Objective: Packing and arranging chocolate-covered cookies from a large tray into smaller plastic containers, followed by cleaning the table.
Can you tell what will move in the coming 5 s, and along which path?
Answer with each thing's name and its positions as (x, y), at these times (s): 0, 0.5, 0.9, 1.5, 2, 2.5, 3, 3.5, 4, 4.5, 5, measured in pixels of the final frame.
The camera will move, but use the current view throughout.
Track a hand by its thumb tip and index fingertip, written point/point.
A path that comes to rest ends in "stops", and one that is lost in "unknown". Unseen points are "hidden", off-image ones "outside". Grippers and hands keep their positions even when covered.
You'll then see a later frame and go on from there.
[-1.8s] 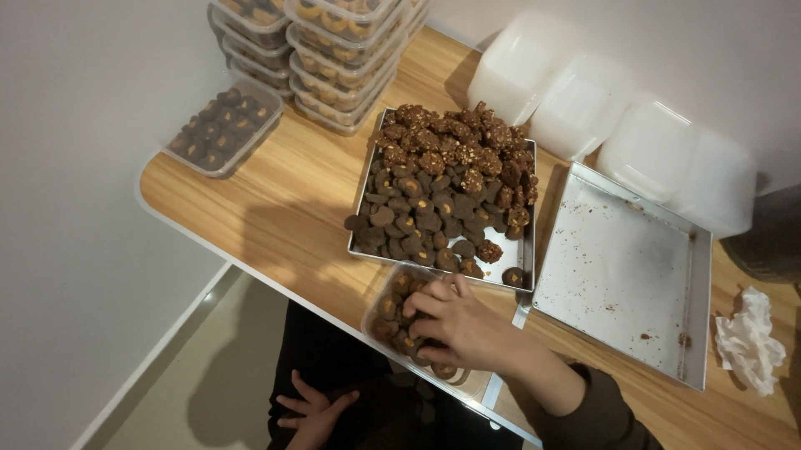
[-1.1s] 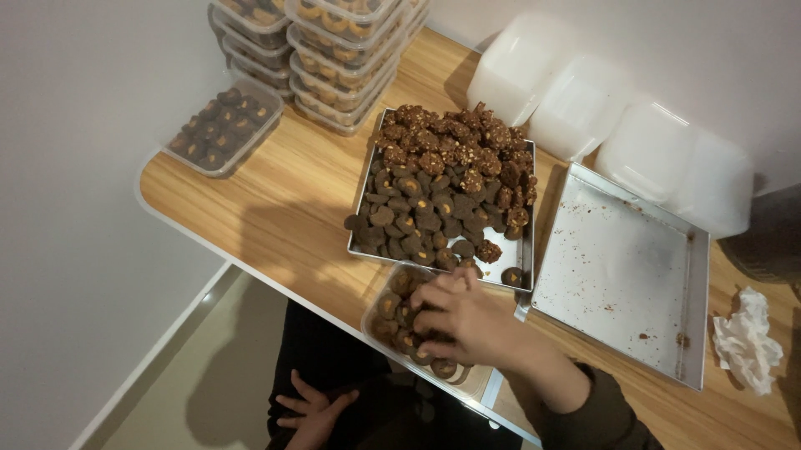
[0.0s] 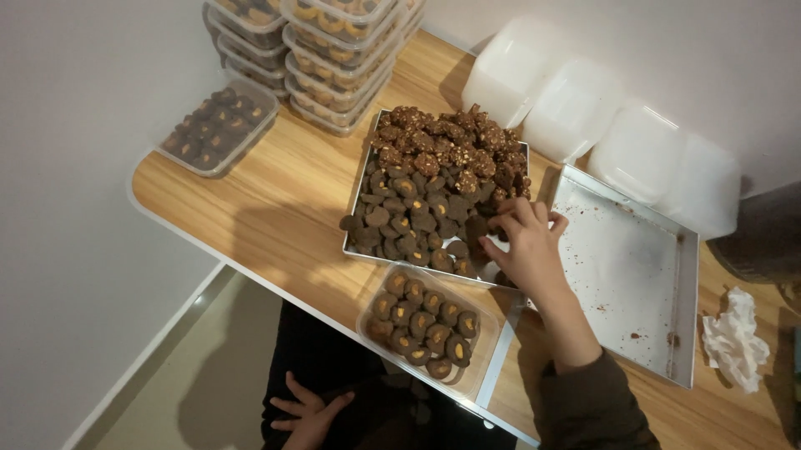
round chocolate cookie with nut: (477, 226) (477, 226) (481, 233) (435, 359) (427, 361) stops
left hand: (296, 416)/(268, 428) (304, 406)/(348, 391) (297, 410)/(274, 405) (303, 407)/(293, 399) (302, 401)/(352, 394) (298, 413)/(275, 413) (304, 402)/(352, 393) (301, 412)/(273, 413) (302, 405)/(303, 391) (304, 399)/(286, 390) (307, 396)/(342, 388)
right hand: (482, 242)/(492, 226) (503, 241)/(475, 222) (489, 249)/(482, 227) (431, 376)/(438, 347) (439, 358)/(431, 352) (441, 358)/(419, 350) (439, 359)/(417, 356) (433, 375)/(427, 354) (485, 277)/(481, 265) (484, 253)/(486, 245) (508, 264)/(511, 265)

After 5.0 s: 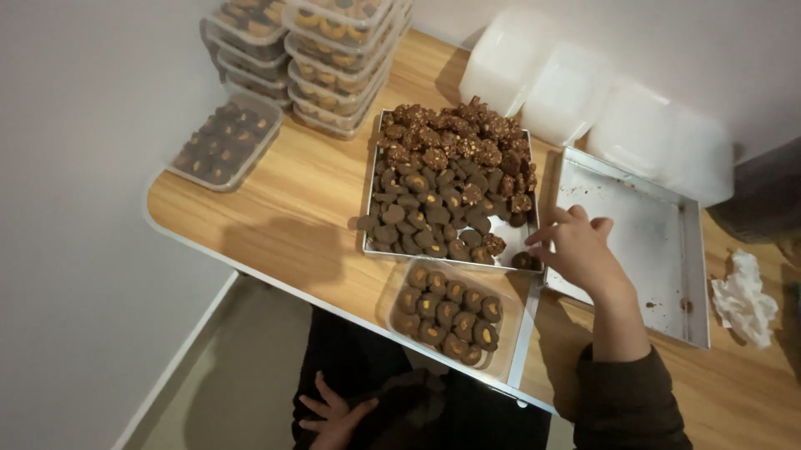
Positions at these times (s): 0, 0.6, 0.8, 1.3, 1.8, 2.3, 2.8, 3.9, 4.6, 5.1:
clear plastic lid: (632, 126) (632, 126) (632, 126) (632, 126) (632, 126) (632, 126) (632, 126) (639, 114) (679, 262) (508, 324)
round chocolate cookie with nut: (522, 260) (513, 260) (517, 257) (501, 355) (502, 362) hidden hidden hidden hidden hidden
left hand: (337, 397)/(371, 385) (387, 395)/(355, 364) (373, 410)/(352, 372) (378, 405)/(350, 366) (371, 406)/(349, 369) unknown
right hand: (526, 246)/(528, 246) (513, 267)/(525, 268) (508, 261)/(529, 260) (499, 366)/(501, 355) (553, 338)/(549, 319) (584, 344)/(587, 314) (589, 318)/(596, 304) (592, 314)/(591, 292) (768, 337)/(786, 308) (575, 356)/(567, 306)

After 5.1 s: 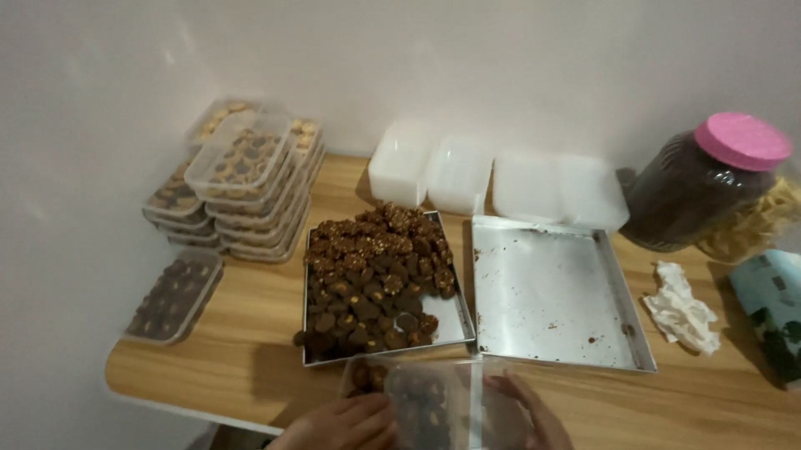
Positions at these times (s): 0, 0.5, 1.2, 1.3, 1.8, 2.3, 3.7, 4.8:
clear plastic container of chocolate cookies: (407, 402) (409, 416) (398, 410) (396, 410) (401, 421) (406, 430) (408, 437) (151, 297)
clear plastic lid: (457, 404) (411, 412) (402, 408) (400, 408) (405, 417) (410, 425) (410, 433) (147, 292)
left hand: (369, 448)/(395, 428) (335, 426)/(353, 409) (344, 409)/(352, 392) (347, 407)/(351, 394) (358, 413)/(355, 389) (364, 428)/(374, 394) outside/(370, 420) (111, 312)/(97, 310)
right hand: (517, 423)/(503, 371) (482, 409)/(466, 393) (492, 420)/(489, 372) (498, 425)/(488, 369) (504, 414)/(494, 366) (499, 418)/(496, 365) (498, 395)/(499, 364) (509, 357)/(482, 370)

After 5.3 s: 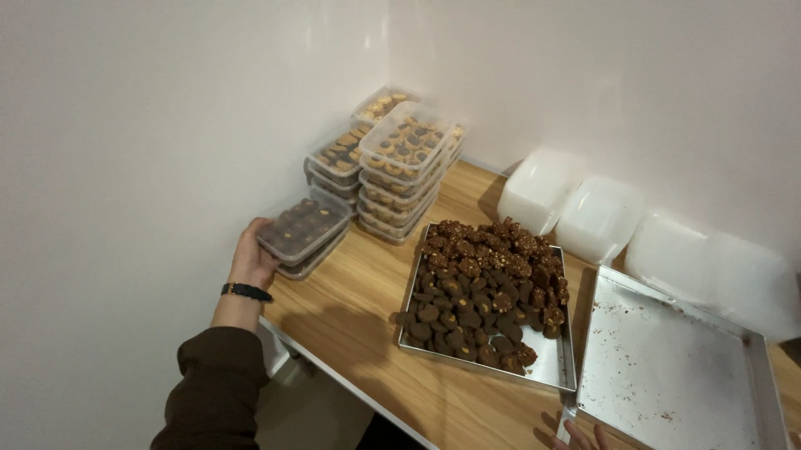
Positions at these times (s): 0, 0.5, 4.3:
left hand: (272, 219)/(273, 220) (261, 220)/(262, 219) (365, 339)/(369, 337)
right hand: (601, 427)/(564, 417) (593, 424)/(561, 421) (609, 428)/(578, 433)

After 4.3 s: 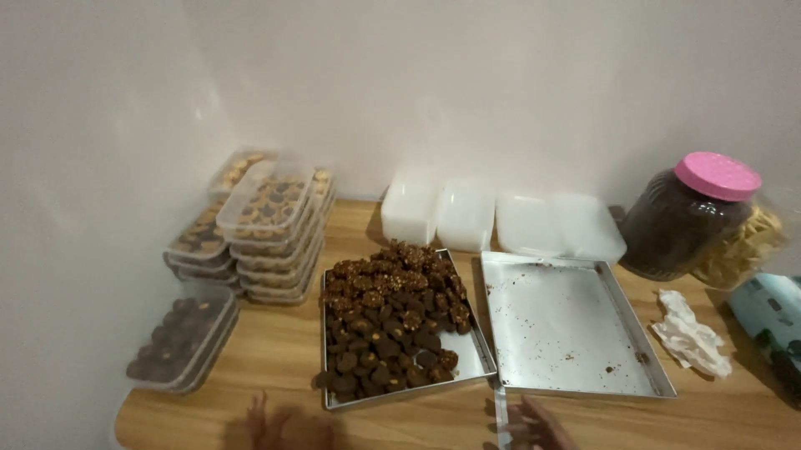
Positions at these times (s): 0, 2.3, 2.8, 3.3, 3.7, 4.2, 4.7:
empty clear plastic container: (466, 214) (427, 380) (445, 372) (492, 352) (539, 360) (515, 355) (466, 393)
crumpled white tissue: (690, 334) (690, 334) (613, 366) (511, 430) (546, 418) (680, 298) (725, 343)
left hand: (290, 415)/(293, 411) (420, 387)/(419, 350) (452, 394)/(459, 352) (521, 395)/(533, 344) (557, 382)/(557, 317) (525, 362)/(528, 320) (431, 391)/(467, 370)
right hand: (523, 392)/(506, 407) (641, 324)/(638, 303) (624, 375)/(606, 344) (521, 435)/(514, 428) (566, 430)/(561, 422) (685, 325)/(678, 326) (726, 351)/(738, 332)

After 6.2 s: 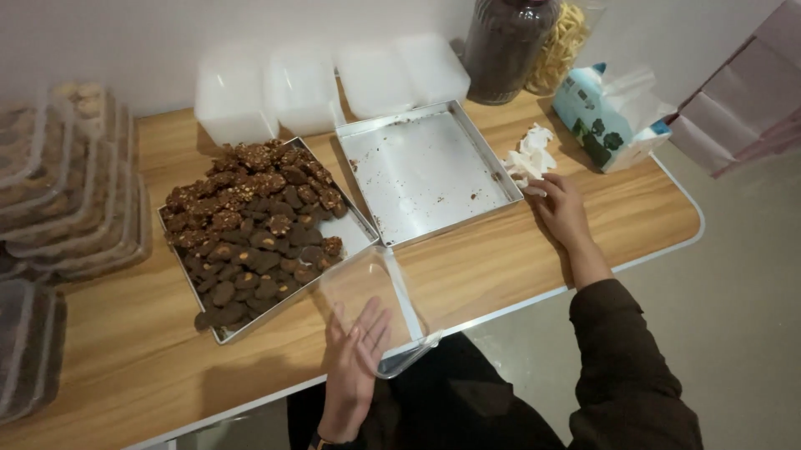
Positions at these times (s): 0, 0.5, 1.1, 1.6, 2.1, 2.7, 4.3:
crumpled white tissue: (531, 157) (573, 111) (525, 154) (532, 160) (547, 145) (529, 147) (530, 152)
left hand: (356, 326)/(339, 298) (359, 332)/(341, 306) (361, 336)/(342, 308) (359, 335)/(341, 307) (345, 325)/(339, 305) (359, 347)/(335, 317) (387, 400)/(410, 372)
right hand: (537, 195)/(529, 185) (585, 147)/(584, 134) (519, 170)/(534, 138) (553, 167)/(548, 148) (524, 163)/(524, 143) (529, 157)/(534, 135) (536, 157)/(542, 136)

